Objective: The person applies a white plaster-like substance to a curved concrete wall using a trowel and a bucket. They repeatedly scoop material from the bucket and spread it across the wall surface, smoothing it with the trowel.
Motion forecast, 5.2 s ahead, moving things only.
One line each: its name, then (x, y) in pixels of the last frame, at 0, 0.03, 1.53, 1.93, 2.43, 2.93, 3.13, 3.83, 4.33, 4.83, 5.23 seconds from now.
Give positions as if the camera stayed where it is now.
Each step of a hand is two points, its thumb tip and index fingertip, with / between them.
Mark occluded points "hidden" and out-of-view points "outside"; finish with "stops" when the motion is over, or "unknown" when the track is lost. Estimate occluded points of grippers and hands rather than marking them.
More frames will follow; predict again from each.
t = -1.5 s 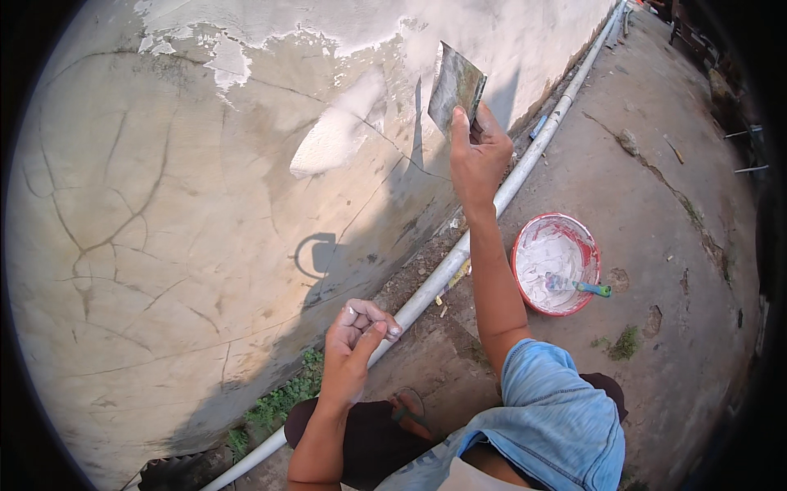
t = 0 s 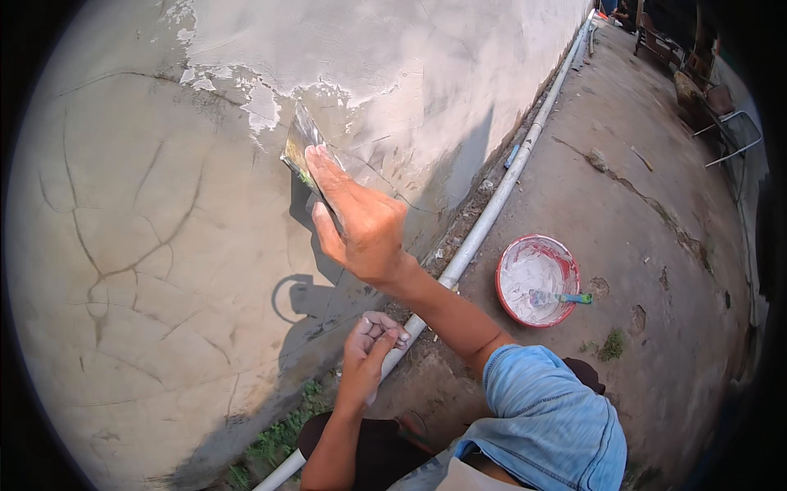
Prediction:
square metal plastering blade: (307, 152) (307, 166) (425, 150) (428, 184) (360, 252) (357, 231) (423, 214) (431, 235) (488, 250) (427, 299) (462, 293)
left hand: (395, 329)/(395, 329) (395, 328)/(393, 327) (402, 344)/(399, 339) (404, 343)/(400, 338) (422, 324)/(418, 320) (423, 322)/(421, 320) (424, 322)/(421, 319) (414, 313)/(409, 314) (484, 321)/(465, 299) (420, 314)/(423, 318) (451, 283)/(457, 282)
right hand: (339, 177)/(336, 134) (353, 174)/(351, 133) (424, 179)/(431, 152) (419, 219)/(421, 192) (376, 270)/(367, 246) (368, 250)/(358, 219) (420, 237)/(424, 208) (434, 247)/(435, 228) (501, 261)/(487, 256) (527, 313)/(526, 297) (576, 308)/(583, 291)

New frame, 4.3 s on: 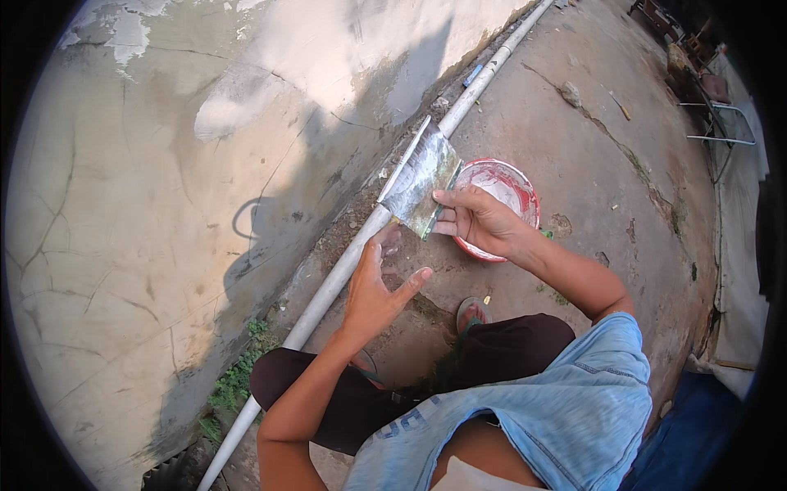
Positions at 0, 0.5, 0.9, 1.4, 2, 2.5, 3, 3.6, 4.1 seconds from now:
square metal plastering blade: (421, 177) (359, 231) (399, 223) (442, 250) (430, 230) (437, 231) (425, 222) (474, 204) (484, 197)
putty knife with blue-green handle: (517, 231) (517, 231) (513, 232) (527, 213) (507, 207) (492, 204) (517, 210) (530, 214) (529, 217)
left hand: (415, 261)/(395, 234) (351, 249)/(355, 253) (386, 212)/(395, 211) (430, 241)/(440, 240) (420, 217)/(431, 209) (427, 216)/(437, 203) (416, 211)/(421, 208) (469, 192)/(475, 195) (476, 180)/(483, 182)
right hand: (436, 191)/(419, 184) (473, 249)/(472, 231) (530, 245)/(538, 228) (534, 223)/(534, 220) (509, 219)/(512, 209) (495, 214)/(499, 205) (525, 226)/(525, 214) (537, 231)/(540, 220) (535, 235)/(538, 224)

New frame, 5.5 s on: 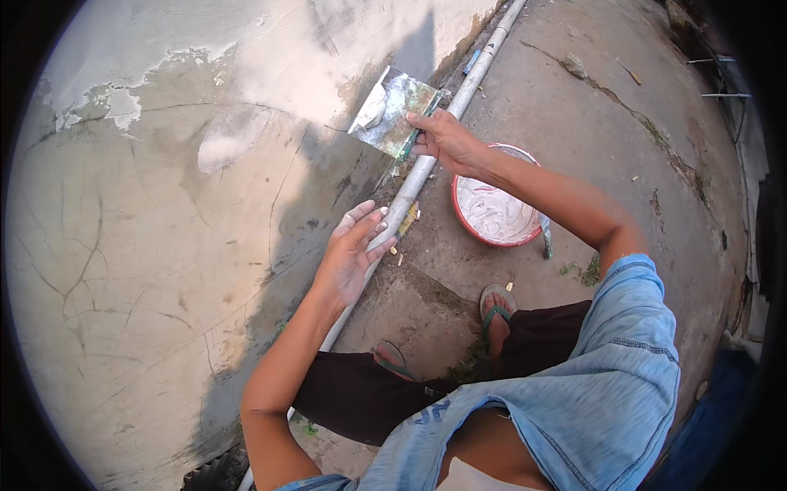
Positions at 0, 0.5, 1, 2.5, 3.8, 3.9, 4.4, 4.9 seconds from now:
square metal plastering blade: (393, 113) (411, 141) (388, 134) (425, 139) (414, 134) (409, 135) (362, 142) (420, 129)
left hand: (376, 213)/(376, 204) (319, 317)/(321, 308) (309, 342)/(312, 337) (321, 325)/(325, 321) stops
right hand: (409, 115)/(401, 117) (415, 143)/(412, 138) (381, 143)/(391, 129) (420, 146)/(425, 144) (416, 135)/(420, 134) (412, 138)/(415, 135) (371, 154)/(373, 146) (421, 129)/(427, 127)

